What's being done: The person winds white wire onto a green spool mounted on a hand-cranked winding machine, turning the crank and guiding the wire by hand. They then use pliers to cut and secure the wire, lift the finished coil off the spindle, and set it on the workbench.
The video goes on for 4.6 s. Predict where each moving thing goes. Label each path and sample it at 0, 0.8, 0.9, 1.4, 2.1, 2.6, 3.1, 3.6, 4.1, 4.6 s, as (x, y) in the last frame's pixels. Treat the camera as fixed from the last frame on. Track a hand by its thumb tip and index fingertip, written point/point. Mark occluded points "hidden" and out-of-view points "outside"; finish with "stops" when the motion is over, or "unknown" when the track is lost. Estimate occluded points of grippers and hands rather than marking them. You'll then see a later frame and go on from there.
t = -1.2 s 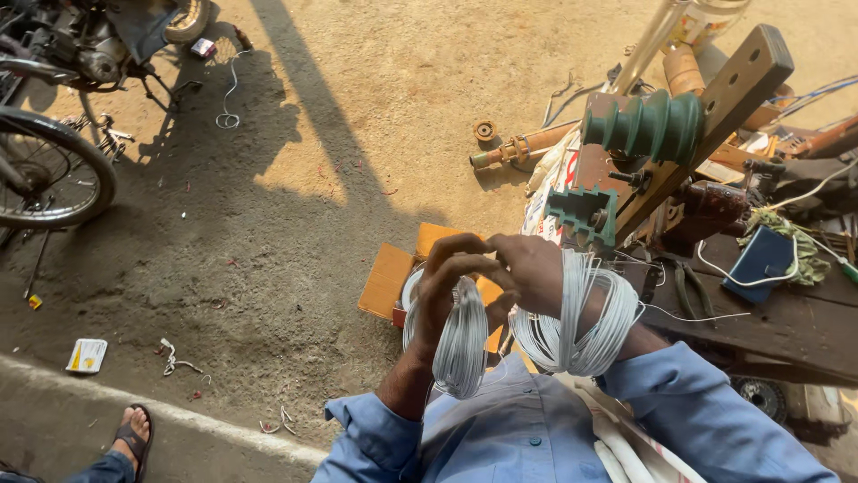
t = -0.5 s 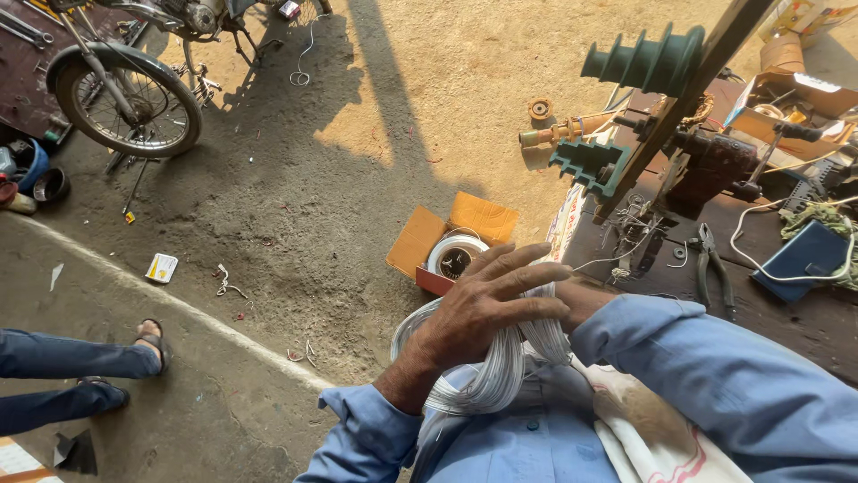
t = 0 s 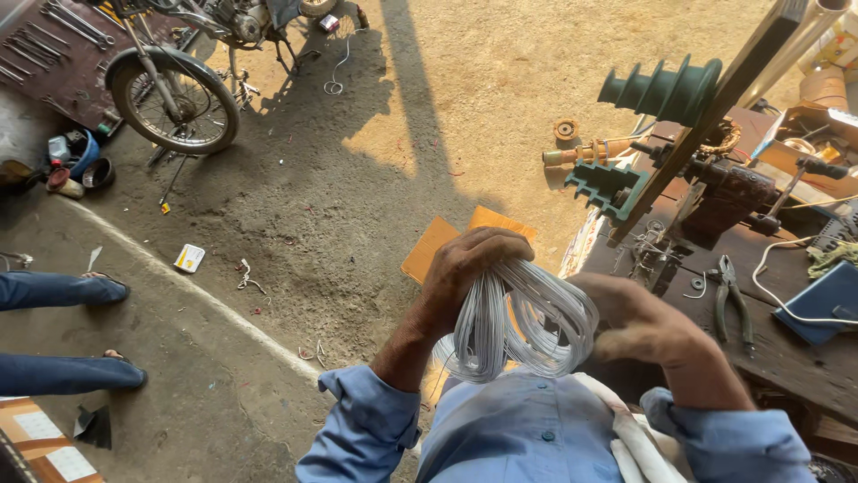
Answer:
bundle of white wire coils: (520, 319) (479, 294) (471, 306) (426, 299) (430, 264) (458, 268) (483, 308) (539, 364) (755, 383) outside
left hand: (520, 285)/(524, 255) (484, 258)/(472, 217) (489, 279)/(482, 232) (468, 246)/(457, 229) (449, 201)/(448, 195) (446, 189)/(444, 170) (459, 259)/(455, 234) (530, 326)/(546, 307) (596, 348)/(594, 308) (529, 326)/(520, 325)
right hand: (592, 328)/(554, 305) (508, 346)/(519, 335) (494, 363)/(499, 341) (480, 416)/(463, 303) (436, 365)/(431, 324) (457, 355)/(470, 328) (505, 356)/(509, 329) (549, 396)/(553, 374) (754, 420)/(756, 407) outside

